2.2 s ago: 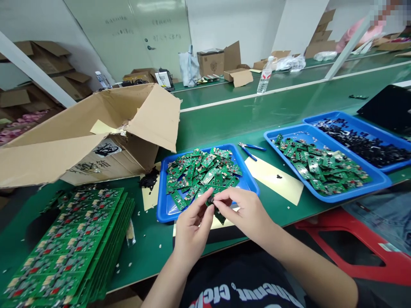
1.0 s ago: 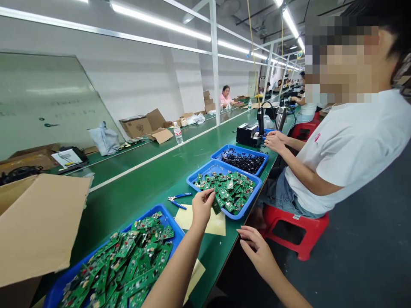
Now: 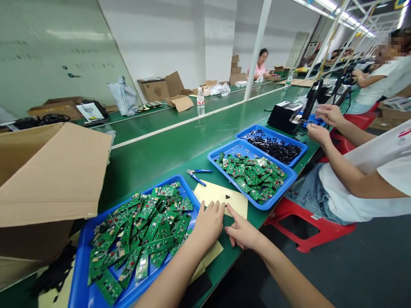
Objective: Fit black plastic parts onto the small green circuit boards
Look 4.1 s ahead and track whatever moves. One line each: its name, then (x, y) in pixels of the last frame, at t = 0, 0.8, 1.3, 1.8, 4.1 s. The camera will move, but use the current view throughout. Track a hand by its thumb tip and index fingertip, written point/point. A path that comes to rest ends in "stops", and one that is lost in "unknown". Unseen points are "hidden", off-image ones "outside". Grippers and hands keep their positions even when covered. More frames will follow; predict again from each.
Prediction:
left hand: (221, 220)/(226, 208) (221, 219)/(225, 214) (136, 272)/(143, 261) outside (146, 307)/(157, 284)
right hand: (227, 230)/(229, 206) (234, 213)/(228, 208) (228, 224)/(226, 220) outside (262, 243)/(261, 232)

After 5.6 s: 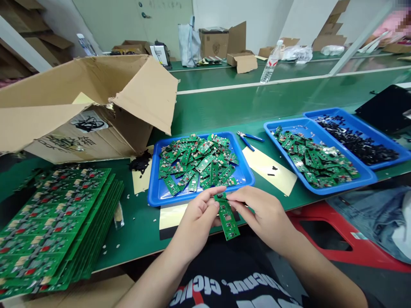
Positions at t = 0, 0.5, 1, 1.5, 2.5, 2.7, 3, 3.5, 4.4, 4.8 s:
small green circuit board: (227, 217) (228, 219) (224, 217) (218, 212) (206, 197) (206, 198) (207, 200) (208, 205) (214, 208) (209, 206)
long black strip: hidden hidden hidden (280, 201) (237, 183) (245, 182) (225, 206) (226, 216) (244, 209) (255, 180)
left hand: (224, 201)/(227, 188) (225, 200)/(229, 190) (222, 197)/(227, 187) (221, 194)/(224, 191) (207, 206)/(214, 186) (211, 213)/(232, 202) (208, 218)/(223, 211) (203, 206)/(207, 194) (212, 212)/(208, 186) (205, 199)/(211, 186)

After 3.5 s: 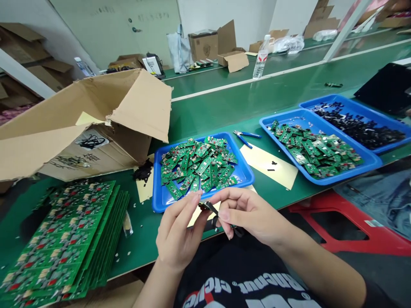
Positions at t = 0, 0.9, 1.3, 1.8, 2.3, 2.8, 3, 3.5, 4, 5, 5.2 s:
small green circuit board: (204, 208) (211, 210) (208, 208) (222, 217) (224, 216) hidden hidden hidden (209, 205) (209, 202) (212, 199)
long black strip: (222, 216) (239, 208) (248, 179) (253, 171) (247, 192) (257, 205) (222, 205) (217, 207) (214, 205) (249, 191) (256, 188)
left hand: (202, 208)/(200, 198) (210, 214)/(203, 190) (203, 201)/(209, 188) (223, 211)/(236, 216) (225, 220)/(241, 210) (207, 209)/(220, 201) (204, 212)/(216, 206) (200, 207)/(207, 204) (205, 206)/(206, 199) (209, 207)/(206, 189) (211, 207)/(215, 188)
right hand: (218, 213)/(208, 206) (216, 203)/(213, 204) (218, 197)/(215, 204) (225, 202)/(218, 206) (233, 191)/(222, 167) (279, 187)/(259, 177) (225, 212)/(213, 205) (218, 205)/(213, 207) (218, 208)/(216, 206) (216, 204)/(216, 205) (217, 201)/(216, 204)

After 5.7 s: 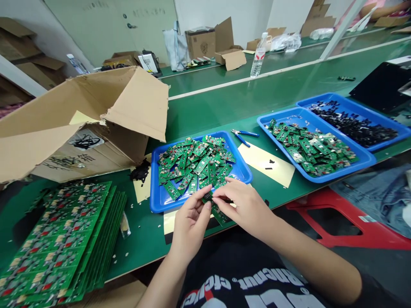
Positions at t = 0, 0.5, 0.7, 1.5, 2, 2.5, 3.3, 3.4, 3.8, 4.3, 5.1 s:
small green circuit board: (218, 211) (220, 215) (220, 218) (281, 160) hidden hidden hidden hidden hidden hidden hidden
small green circuit board: hidden hidden hidden hidden hidden hidden hidden hidden (210, 169) (220, 204) (222, 206)
long black strip: (266, 202) (264, 200) (263, 199) hidden hidden hidden (243, 199) (246, 195) (242, 184) (232, 194) hidden
left hand: (211, 204)/(211, 187) (212, 205)/(214, 189) (213, 204)/(216, 192) (278, 150)/(280, 143) (305, 148)/(308, 134) (254, 195)/(252, 200) (209, 183)/(209, 184) (210, 175)/(206, 165) (209, 173)/(209, 173) (216, 190)/(215, 183) (219, 193)/(217, 186)
right hand: (217, 198)/(215, 204) (217, 197)/(216, 203) (217, 196)/(219, 206) (296, 182)/(292, 181) (304, 186)/(301, 183) (256, 198)/(250, 195) (235, 196)/(233, 203) (237, 192)/(234, 198) (234, 180)/(231, 185) (225, 191)/(220, 194) (225, 192)/(220, 196)

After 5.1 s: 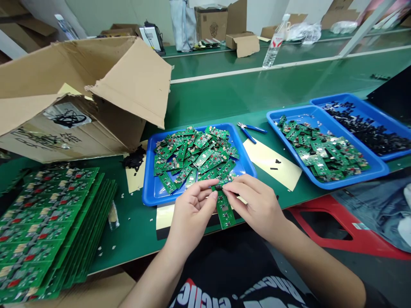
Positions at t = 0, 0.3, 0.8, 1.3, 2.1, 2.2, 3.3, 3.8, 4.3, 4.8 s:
small green circuit board: (224, 208) (223, 209) (215, 214) (215, 219) hidden hidden (217, 206) (222, 211) (218, 206) (218, 211)
long black strip: hidden hidden hidden (229, 194) (220, 204) (221, 205) hidden (253, 206) (247, 205) hidden
left hand: (222, 193)/(219, 184) (219, 193)/(219, 185) (221, 194)/(217, 181) (227, 201)/(233, 205) (207, 202)/(217, 201) (205, 200)/(213, 201) (219, 209)/(217, 207) (226, 223)/(221, 203) (217, 213)/(213, 190) (210, 213)/(213, 191)
right hand: (229, 192)/(222, 195) (228, 191)/(222, 195) (232, 189)/(221, 192) (239, 189)/(245, 159) (224, 208)/(212, 200) (225, 216)/(212, 201) (226, 215)/(227, 211) (229, 208)/(233, 216) (233, 206)/(233, 214) (233, 197)/(231, 206)

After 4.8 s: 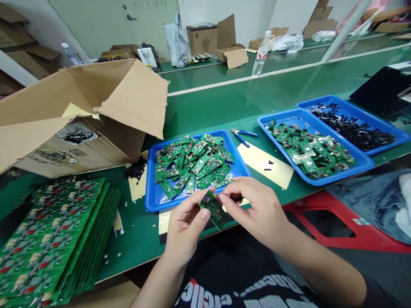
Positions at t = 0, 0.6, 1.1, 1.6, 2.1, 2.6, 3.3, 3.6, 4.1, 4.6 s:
small green circuit board: (213, 210) (210, 210) (208, 201) (213, 198) (212, 201) (215, 206) (215, 205) (228, 183) hidden hidden
long black strip: hidden hidden hidden (218, 198) (242, 196) hidden hidden hidden hidden hidden
left hand: (206, 212)/(209, 193) (214, 202)/(222, 222) (216, 202)/(223, 187) (211, 202)/(213, 190) (214, 208)/(211, 192) (211, 205)/(215, 187) (210, 197)/(212, 187) (226, 172)/(229, 168) (273, 127)/(270, 129) (273, 142)/(276, 135)
right hand: (225, 197)/(224, 205) (226, 191)/(225, 199) (232, 210)/(217, 200) (221, 205)/(212, 197) (219, 205)/(218, 204) (218, 197)/(217, 204) (248, 167)/(245, 169) (252, 183)/(250, 183) (275, 188)/(271, 189) (273, 192)/(271, 193)

